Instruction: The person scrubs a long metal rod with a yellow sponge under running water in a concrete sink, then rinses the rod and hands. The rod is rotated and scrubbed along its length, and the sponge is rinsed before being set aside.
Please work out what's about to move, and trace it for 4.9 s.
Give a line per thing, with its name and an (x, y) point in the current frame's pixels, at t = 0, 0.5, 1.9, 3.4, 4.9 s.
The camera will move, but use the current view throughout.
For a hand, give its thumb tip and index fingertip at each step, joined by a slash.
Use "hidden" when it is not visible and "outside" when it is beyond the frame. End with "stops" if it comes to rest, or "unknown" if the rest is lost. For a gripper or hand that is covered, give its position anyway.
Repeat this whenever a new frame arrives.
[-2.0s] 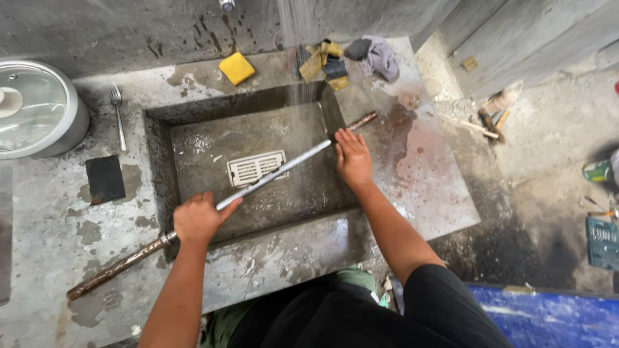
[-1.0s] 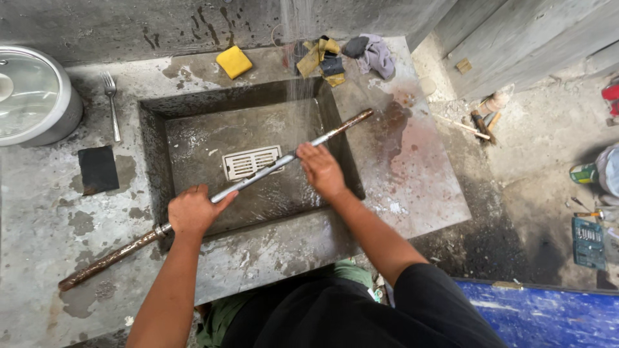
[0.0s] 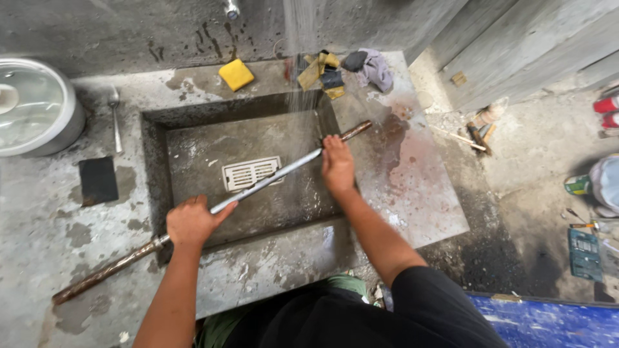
small black sandpaper piece: (322, 144) (329, 144) hidden (307, 160) (311, 158)
left hand: (235, 204)/(202, 209) (235, 204)/(202, 211) (240, 208)/(210, 218) stops
right hand: (321, 152)/(320, 143) (330, 151)/(329, 141) (301, 178)/(296, 167) (309, 171)/(305, 159) (311, 171)/(307, 160)

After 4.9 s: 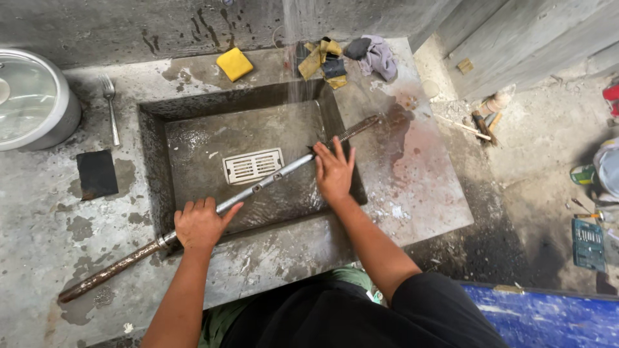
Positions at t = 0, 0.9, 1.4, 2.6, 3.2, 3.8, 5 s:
small black sandpaper piece: (312, 150) (311, 148) (299, 159) (304, 155) (298, 163) (297, 166) (313, 157)
left hand: (240, 204)/(210, 213) (239, 203)/(209, 213) (239, 204)/(208, 214) (239, 204)/(211, 210) (238, 208)/(217, 214) (225, 203)/(217, 212) (223, 207)/(219, 207)

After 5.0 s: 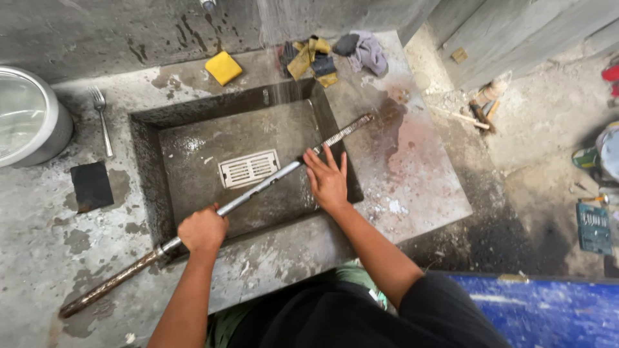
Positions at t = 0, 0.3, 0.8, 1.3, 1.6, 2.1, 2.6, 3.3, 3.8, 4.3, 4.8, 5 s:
small black sandpaper piece: (306, 157) (301, 154) (296, 162) (304, 155) (299, 161) (303, 155) (305, 144) (288, 161) (301, 151) (310, 144) (270, 184) (297, 163)
left hand: (219, 211)/(216, 212) (221, 212)/(216, 214) (219, 212)/(216, 212) (221, 216)/(216, 211) (222, 218)/(215, 215) (219, 216)/(210, 216) (228, 207)/(212, 205) (221, 206)/(213, 203) (222, 206)/(212, 203) (224, 209)/(213, 203) (233, 214)/(222, 215) (232, 216)/(223, 214)
right hand: (306, 166)/(303, 151) (303, 164)/(300, 150) (300, 166)/(296, 152) (305, 164)/(300, 150) (305, 167)/(301, 153) (305, 168)/(301, 152) (301, 160)/(298, 143) (290, 168)/(285, 155) (303, 162)/(298, 149) (312, 154)/(307, 142) (276, 201)/(268, 180) (296, 179)/(294, 158)

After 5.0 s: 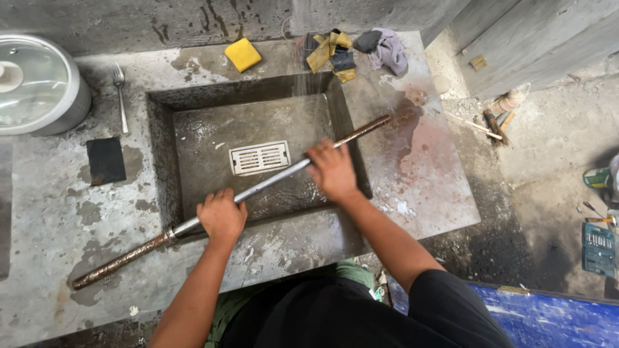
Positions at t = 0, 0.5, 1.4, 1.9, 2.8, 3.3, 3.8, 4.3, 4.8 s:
long metal rod with rusty ends: (236, 199) (227, 185) (226, 193) (207, 186) (191, 189) (191, 188) (193, 193) (187, 192) (191, 189)
small black sandpaper piece: (309, 156) hidden hidden hidden hidden hidden hidden (343, 132) hidden
left hand: (241, 203)/(232, 200) (235, 185)/(224, 177) (239, 193)/(237, 185) (219, 183)/(217, 180) (218, 186)/(196, 189) (215, 185)/(195, 189) (208, 188)/(200, 185) (207, 189)/(196, 190) (209, 191)/(197, 191)
right hand: (307, 171)/(307, 150) (288, 175)/(282, 158) (320, 159)/(317, 146) (349, 141)/(349, 127) (293, 165)/(288, 149) (293, 162)/(289, 145) (293, 162)/(289, 146) (340, 138)/(340, 125) (313, 154)/(309, 139)

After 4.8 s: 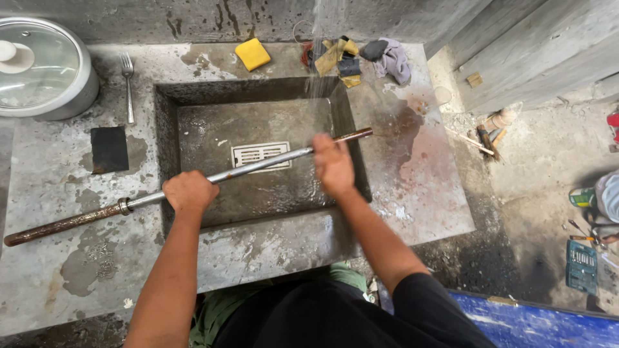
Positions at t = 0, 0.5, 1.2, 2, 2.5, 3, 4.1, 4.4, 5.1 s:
long metal rod with rusty ends: (195, 184) (197, 186) (198, 186) (195, 186) (196, 194) stops
left hand: (212, 186)/(200, 186) (226, 194)/(209, 191) (222, 186)/(203, 188) (222, 185)/(201, 182) (215, 180)/(204, 183) (215, 181)/(205, 185) (213, 182)/(208, 185) (216, 192)/(209, 187) (221, 192)/(208, 189)
right hand: (316, 156)/(313, 141) (276, 171)/(273, 161) (288, 169)/(284, 154) (341, 143)/(338, 126) (300, 167)/(296, 151) (292, 166)/(286, 154) (340, 141)/(340, 127) (267, 178)/(263, 171) (263, 183)/(260, 167)

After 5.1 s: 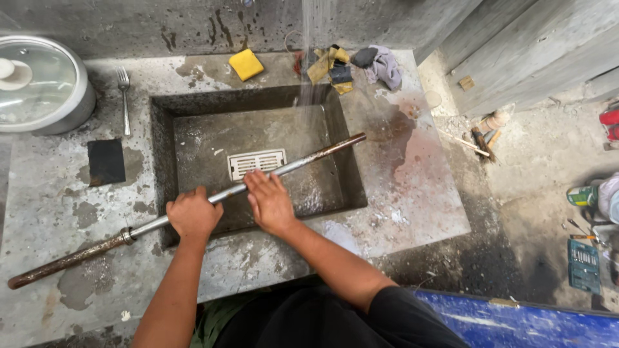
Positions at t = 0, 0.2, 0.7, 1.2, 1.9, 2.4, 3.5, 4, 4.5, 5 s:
long metal rod with rusty ends: (193, 207) (192, 203) (189, 198) (187, 219) stops
small black sandpaper piece: hidden hidden hidden hidden hidden (321, 152) (328, 148) (310, 158) (272, 174) hidden
left hand: (217, 202)/(204, 199) (220, 198)/(201, 200) (223, 192)/(200, 194) (216, 211)/(204, 212) (208, 215)/(200, 214) (213, 210)/(197, 213) stops
right hand: (258, 191)/(255, 175) (307, 166)/(302, 153) (264, 185)/(258, 167) (316, 159)/(317, 145) (296, 166)/(292, 160) (320, 149)/(322, 138) (314, 149)/(327, 135) (293, 162)/(309, 151) (261, 181)/(277, 163) (281, 164)/(300, 160)

